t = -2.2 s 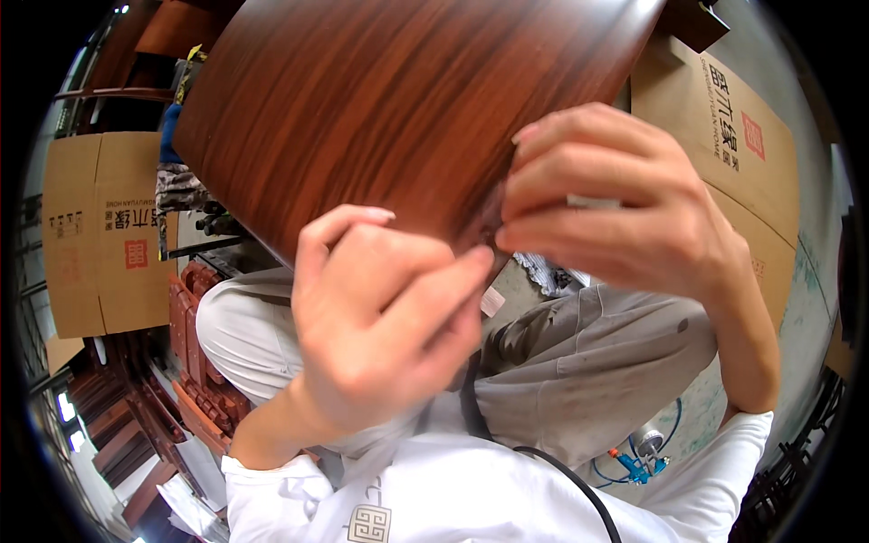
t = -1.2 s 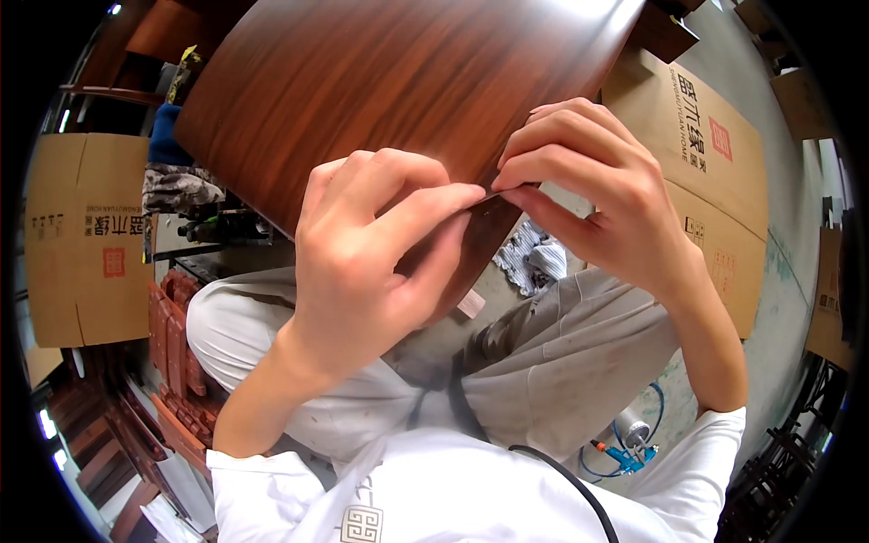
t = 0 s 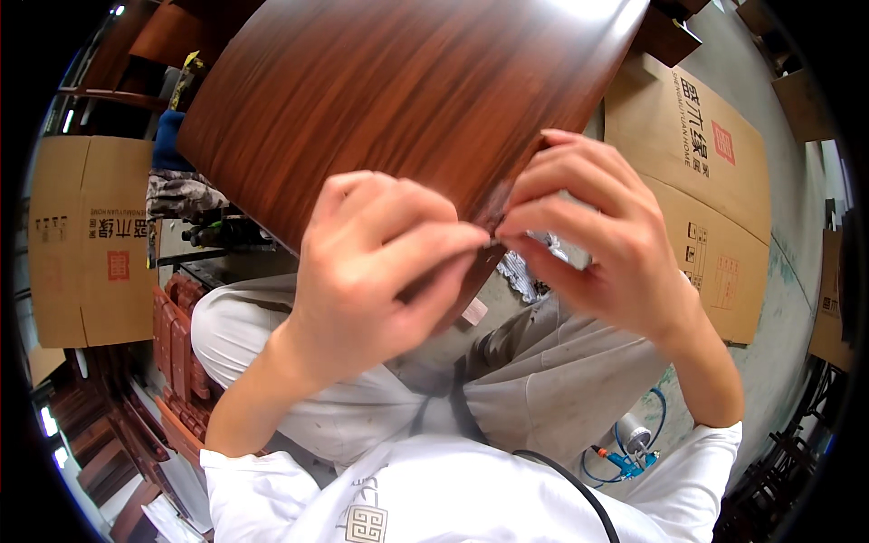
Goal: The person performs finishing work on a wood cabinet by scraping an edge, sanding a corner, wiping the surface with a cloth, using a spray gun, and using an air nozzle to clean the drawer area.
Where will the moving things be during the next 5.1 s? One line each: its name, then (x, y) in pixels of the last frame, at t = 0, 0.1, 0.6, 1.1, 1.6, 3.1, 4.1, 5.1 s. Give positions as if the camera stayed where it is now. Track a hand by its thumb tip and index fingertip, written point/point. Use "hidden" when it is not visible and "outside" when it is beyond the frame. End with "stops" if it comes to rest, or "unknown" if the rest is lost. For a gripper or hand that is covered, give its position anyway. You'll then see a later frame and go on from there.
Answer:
thin metal scraper blade: (493, 240) (487, 214) (493, 246) (497, 223) (509, 229) (650, 198) (456, 265) (474, 232)
left hand: (445, 253)/(472, 236) (439, 232)/(466, 215) (442, 259)/(472, 244) (446, 243)/(479, 221) (453, 245)/(488, 226) (494, 343)/(513, 239) (370, 321)/(382, 272) (367, 314)/(385, 272)
right hand: (523, 237)/(518, 223) (522, 217)/(518, 205) (524, 243)/(519, 231) (526, 225)/(518, 209) (536, 228)/(527, 217) (653, 224)/(660, 200) (528, 243)/(520, 232) (533, 234)/(527, 225)

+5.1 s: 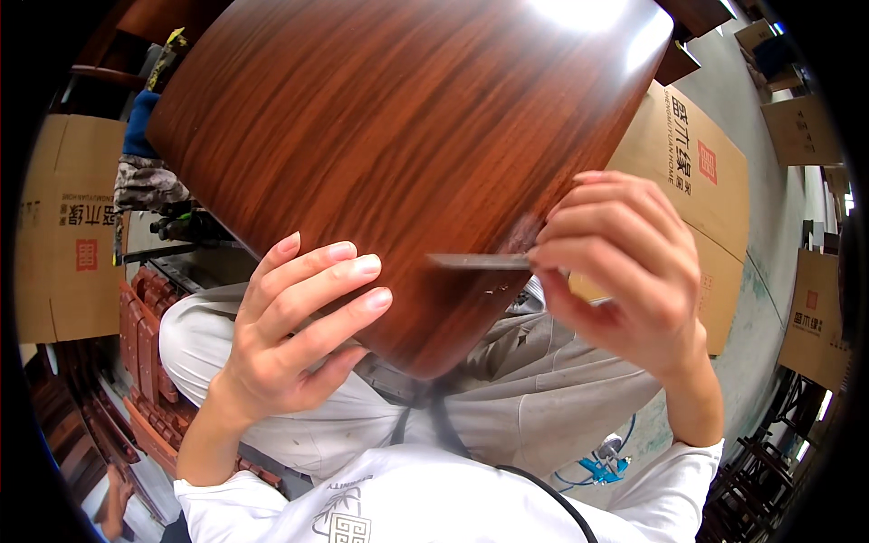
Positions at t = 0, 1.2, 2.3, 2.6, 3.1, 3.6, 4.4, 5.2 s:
small pink sandpaper piece: hidden hidden (581, 339) (570, 260) (508, 328) (526, 329) (271, 177) (346, 237)
left hand: (358, 342)/(381, 299) (450, 312)/(476, 290) (410, 262)/(470, 217) (411, 264)/(471, 218) (409, 265)/(464, 218) (402, 265)/(457, 217) (155, 231)/(134, 206) (269, 256)/(270, 231)
right hand: (543, 265)/(543, 259) (445, 318)/(453, 304) (553, 365)/(549, 313) (559, 284)/(551, 231) (535, 323)/(493, 276) (540, 312)/(519, 276) (217, 239)/(186, 199) (241, 273)/(255, 201)

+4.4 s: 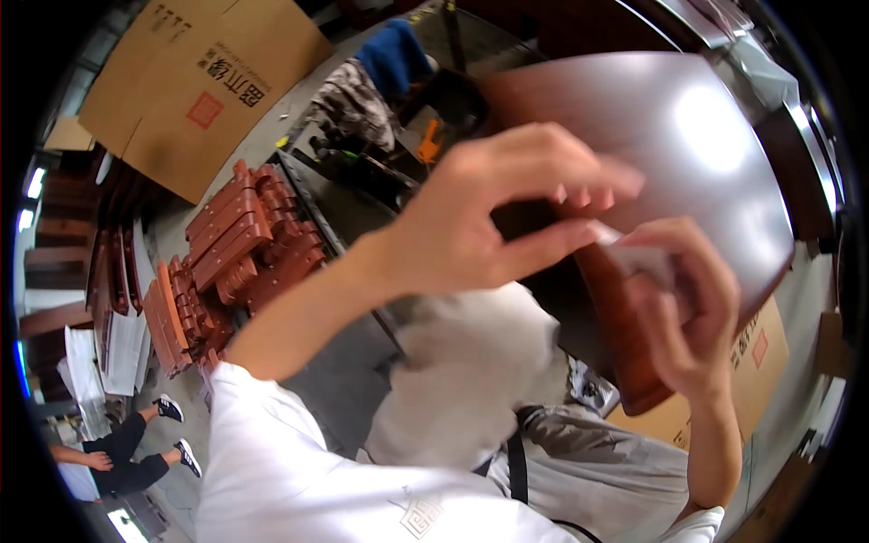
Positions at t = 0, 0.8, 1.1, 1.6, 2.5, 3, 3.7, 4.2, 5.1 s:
small pink sandpaper piece: (638, 258) (547, 290) (419, 187) (415, 206) hidden hidden hidden hidden hidden
dark gray abrasive pad: hidden hidden hidden hidden (634, 403) (659, 394) (714, 373) (672, 416) (663, 393)
left hand: (586, 231)/(617, 214) (501, 268)/(512, 250) (412, 164)/(408, 146) (434, 148)/(433, 142) (607, 362)/(653, 361) (586, 89)/(574, 54) (603, 79)/(576, 48) (559, 118)/(559, 96) (583, 87)/(570, 54)
right hand: (629, 283)/(632, 243) (618, 310)/(621, 263) (705, 345)/(712, 296) (723, 355)/(709, 312) (612, 409)/(627, 387) (677, 357)/(684, 361) (721, 349)/(719, 347) (692, 393)/(680, 399) (683, 348)/(684, 342)

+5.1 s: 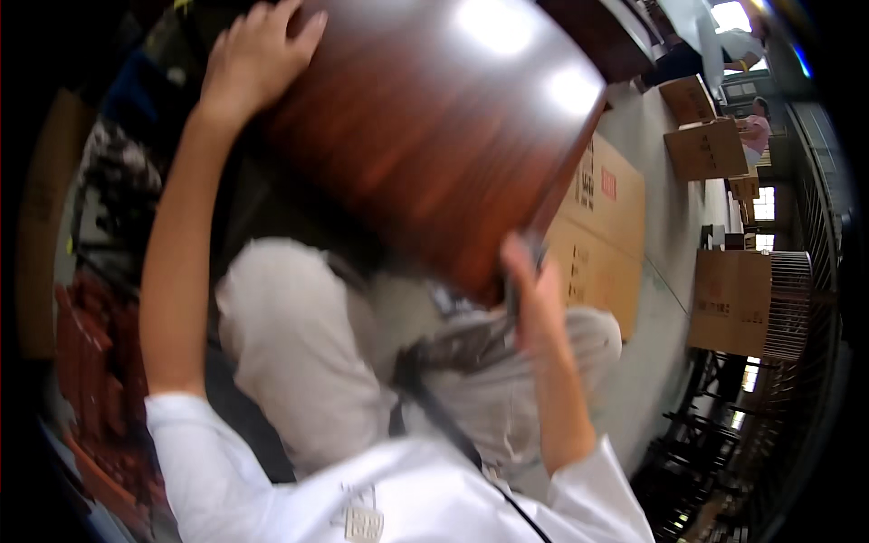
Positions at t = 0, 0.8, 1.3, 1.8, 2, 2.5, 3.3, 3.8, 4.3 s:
dark gray abrasive pad: (524, 271) (508, 270) (542, 234) (558, 211) (538, 234) (544, 207) (496, 284) (515, 274) (554, 227)
left hand: (311, 24)/outside (301, 24)/(288, 1) (302, 16)/outside (300, 21)/outside (290, 19)/outside (288, 18)/outside (296, 25)/(286, 3) (301, 20)/outside (297, 17)/outside
right hand: (519, 221)/(521, 215) (484, 259)/(492, 247) (514, 219)/(518, 212) (515, 236)/(517, 223) (517, 193)/(520, 174) (518, 178)/(520, 165) (498, 225)/(503, 209) (504, 243)/(519, 209) (507, 241)/(527, 204)

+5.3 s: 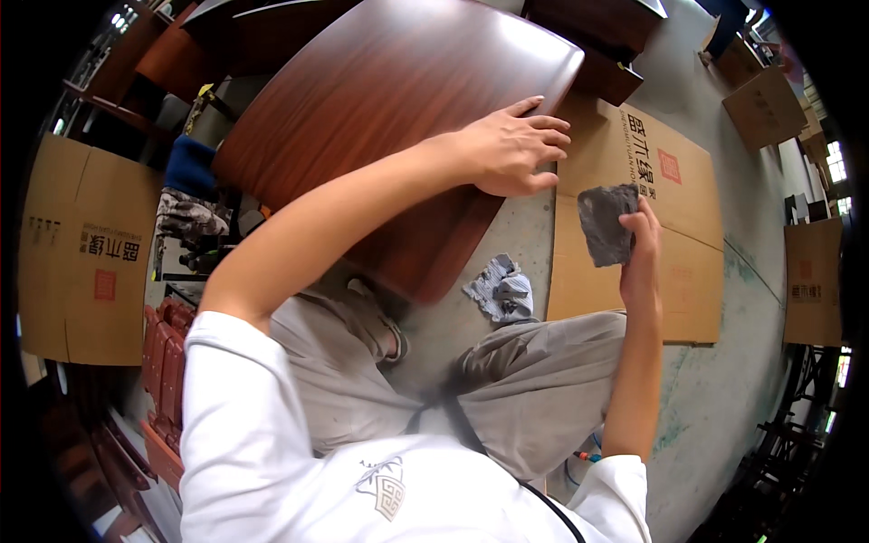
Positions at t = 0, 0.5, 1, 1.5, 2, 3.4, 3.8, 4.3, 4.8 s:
dark gray abrasive pad: (607, 224) (523, 178) (455, 272) (489, 192) (549, 366) hidden hidden hidden hidden
blue-white striped cloth: (501, 289) (501, 289) (501, 289) (501, 289) (501, 289) hidden hidden hidden (235, 289)
left hand: (547, 190)/(556, 169) (363, 214)/(386, 193) (306, 123)/(314, 103) (304, 142)/(315, 115) (475, 289)/(484, 276) (278, 336)/(268, 317) (256, 326)/(246, 306) (83, 321)/(46, 306) (199, 309)/(190, 302)
right hand: (628, 202)/(624, 196) (546, 211)/(525, 171) (513, 217)/(479, 180) (494, 272)/(462, 244) (553, 378)/(539, 360) (527, 303)/(538, 290) (500, 217)/(507, 203) (282, 6)/outside (208, 281)/(207, 270)

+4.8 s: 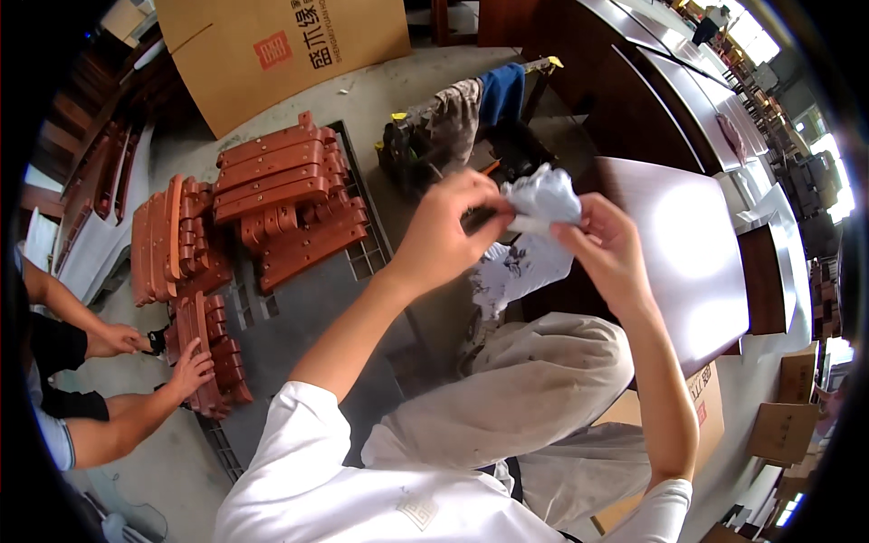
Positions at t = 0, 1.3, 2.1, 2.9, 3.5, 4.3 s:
thin metal scraper blade: (530, 225) (625, 343) hidden hidden hidden hidden
blue-white striped cloth: (527, 244) (496, 185) (417, 120) stops
left hand: (503, 222)/(503, 208) (477, 134)/(465, 104) (391, 90)/(404, 67) (487, 106)/(496, 91) (654, 259)/(670, 266) (623, 307)/(580, 303)
right hand: (553, 227)/(555, 217) (603, 345)/(606, 313) outside outside outside outside

